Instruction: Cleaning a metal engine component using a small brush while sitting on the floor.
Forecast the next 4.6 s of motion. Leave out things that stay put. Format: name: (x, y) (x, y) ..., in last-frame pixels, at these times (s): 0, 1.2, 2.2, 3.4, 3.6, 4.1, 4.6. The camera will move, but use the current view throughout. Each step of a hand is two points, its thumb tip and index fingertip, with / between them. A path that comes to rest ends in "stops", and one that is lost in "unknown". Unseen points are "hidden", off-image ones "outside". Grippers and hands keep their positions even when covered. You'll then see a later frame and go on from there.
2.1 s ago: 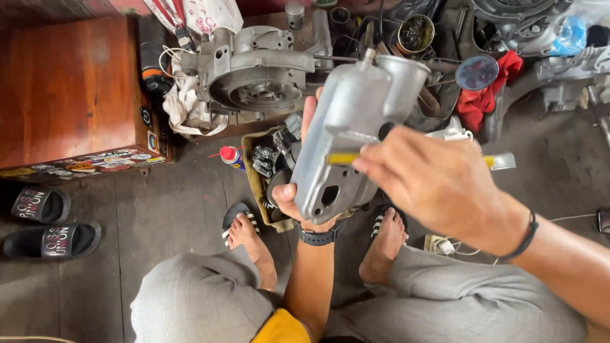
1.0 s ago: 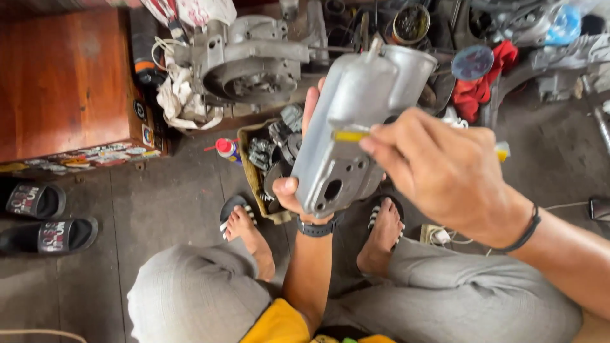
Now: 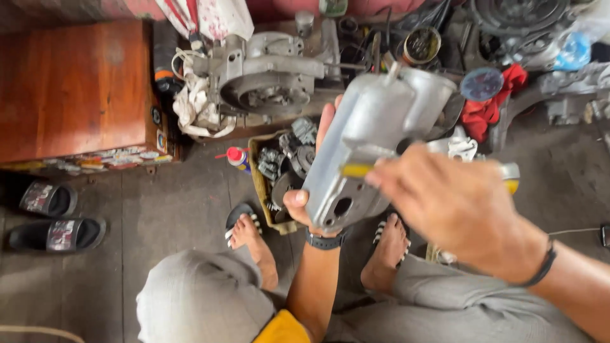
silver metal engine housing: (374, 138) (352, 121) (384, 131) (382, 128) (381, 130) (374, 128) (375, 128)
small yellow brush: (429, 178) (427, 191) (440, 135) (441, 137) (457, 124) (454, 123) (442, 131)
left hand: (307, 195)/(330, 105) (288, 174)/(316, 94) (311, 167)/(355, 99) (312, 166)/(357, 98) (311, 161)/(360, 98) (308, 164)/(353, 100) (306, 166)/(347, 97)
right hand: (374, 175)/(394, 170) (378, 185)/(403, 192) (390, 162)/(391, 167) (392, 171)/(394, 171) (395, 147)/(409, 157) (406, 134)/(409, 157) (399, 156)/(393, 170)

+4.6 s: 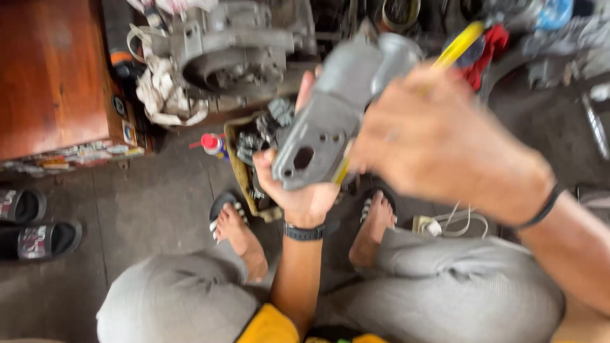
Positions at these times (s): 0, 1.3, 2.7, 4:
silver metal engine housing: (340, 107) (332, 106) (329, 110) (326, 114)
small yellow brush: (405, 103) (412, 110) (408, 120) (401, 133)
left hand: (270, 153)/(311, 77) (256, 159)/(296, 77) (258, 169)/(293, 86) (245, 175)/(272, 86)
right hand: (364, 134)/(358, 149) (372, 131)/(363, 142) (348, 176)/(376, 148) (339, 186)/(363, 157)

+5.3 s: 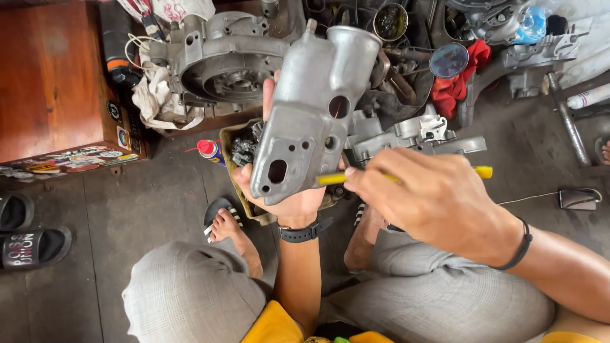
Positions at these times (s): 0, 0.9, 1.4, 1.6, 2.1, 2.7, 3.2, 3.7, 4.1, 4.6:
silver metal engine housing: (310, 111) (320, 112) (333, 114) (340, 118) (347, 115) (345, 114) (347, 115) (352, 118) (348, 118) (338, 112)
small yellow brush: (404, 176) (427, 150) (412, 138) (418, 120) (433, 104) (402, 127) (433, 100) (431, 105) (421, 123) (433, 90)
left hand: (243, 166)/(270, 81) (254, 167)/(279, 82) (261, 160)/(295, 78) (266, 162)/(303, 82) (271, 158)/(313, 78) (277, 155)/(314, 81) (277, 155)/(315, 80) (283, 159)/(321, 81) (280, 157)/(319, 84) (270, 157)/(299, 78)
right hand: (362, 179)/(365, 180) (378, 147)/(370, 146) (361, 157)/(353, 164) (377, 143)/(363, 160) (386, 135)/(382, 150) (375, 161)/(360, 171) (386, 130)/(387, 144) (393, 137)/(404, 131) (366, 159)/(384, 152) (378, 128)/(403, 120)

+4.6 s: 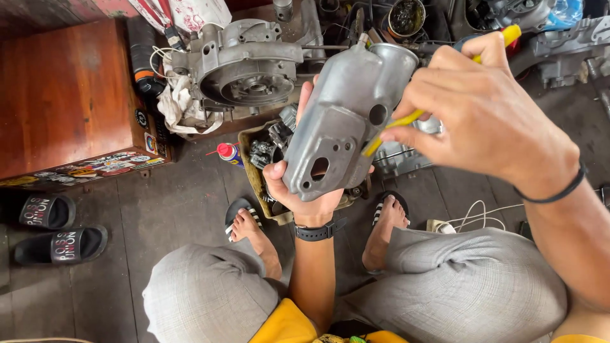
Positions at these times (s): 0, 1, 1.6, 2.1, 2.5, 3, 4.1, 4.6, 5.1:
small yellow brush: (440, 91) (425, 119) (438, 104) (410, 134) (450, 98) (445, 105) (437, 99) (428, 103) (406, 120)
left hand: (279, 163)/(307, 85) (282, 165)/(314, 86) (286, 164)/(312, 86) (282, 163)/(315, 89) (283, 167)/(316, 92) (283, 166)/(311, 84) (283, 162)/(319, 86) (285, 165)/(319, 91) (281, 165)/(316, 91)
right hand: (385, 131)/(410, 122) (371, 164)/(399, 144) (381, 152)/(411, 133) (365, 178)/(384, 155) (389, 136)/(425, 123) (381, 145)/(417, 128) (372, 138)/(413, 124) (368, 144)/(404, 129) (346, 166)/(381, 148)

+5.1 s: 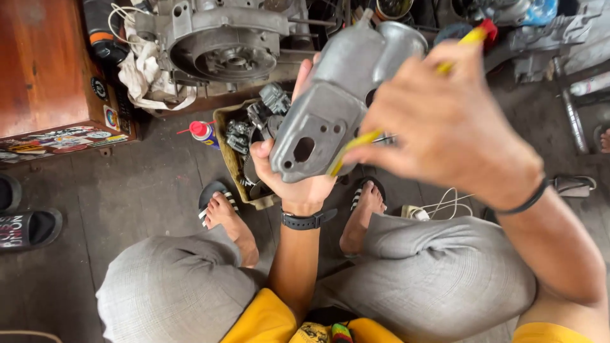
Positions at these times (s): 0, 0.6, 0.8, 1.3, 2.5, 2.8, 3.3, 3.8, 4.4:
silver metal engine housing: (342, 98) (342, 97) (337, 97) (324, 90) (322, 93) (323, 104) (326, 103) (326, 108) (329, 103)
small yellow brush: (405, 102) (421, 88) (397, 120) (400, 116) (431, 116) (406, 158) (413, 154) (408, 162) (431, 134)
left hand: (267, 144)/(308, 66) (268, 145)/(306, 68) (267, 147)/(299, 69) (265, 148)/(284, 76) (256, 153)/(277, 68) (252, 151)/(276, 61) (251, 157)/(273, 64) (253, 156)/(278, 65) (255, 162)/(288, 77)
right hand: (338, 149)/(376, 131) (352, 131)/(393, 115) (340, 158)/(364, 131) (339, 148)/(377, 131) (359, 125)/(401, 128) (347, 178)/(385, 169) (354, 172)/(389, 166) (348, 185)/(385, 176) (367, 147)/(400, 142)

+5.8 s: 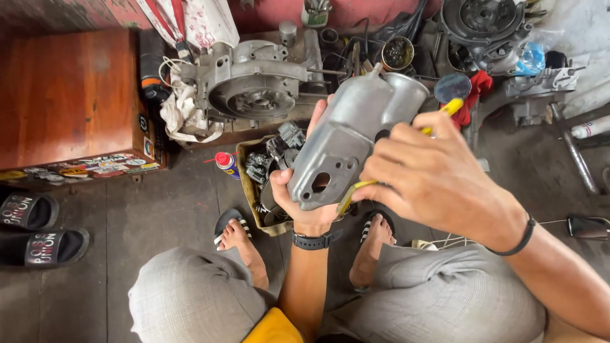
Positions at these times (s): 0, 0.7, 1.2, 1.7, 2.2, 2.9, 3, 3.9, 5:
silver metal engine housing: (350, 133) (358, 137) (356, 140) (357, 146) (357, 146) (357, 144) (358, 147) (337, 135) (343, 140)
small yellow brush: (400, 156) (429, 134) (439, 128) (445, 133) (442, 138) (455, 128) (433, 149) (409, 174) (413, 172)
left hand: (285, 172)/(322, 105) (289, 168)/(328, 103) (288, 170)/(329, 103) (290, 176)/(330, 107) (290, 176)/(334, 109) (288, 176)/(334, 107) (289, 173)/(336, 109) (278, 186)/(303, 112) (285, 191)/(303, 109)
right hand: (354, 187)/(368, 175) (370, 160)/(390, 159) (371, 154)/(400, 149) (372, 157)/(404, 156) (375, 160)/(400, 155) (385, 151)/(420, 150) (365, 174)/(398, 169) (361, 168)/(386, 175) (362, 169)/(384, 167)

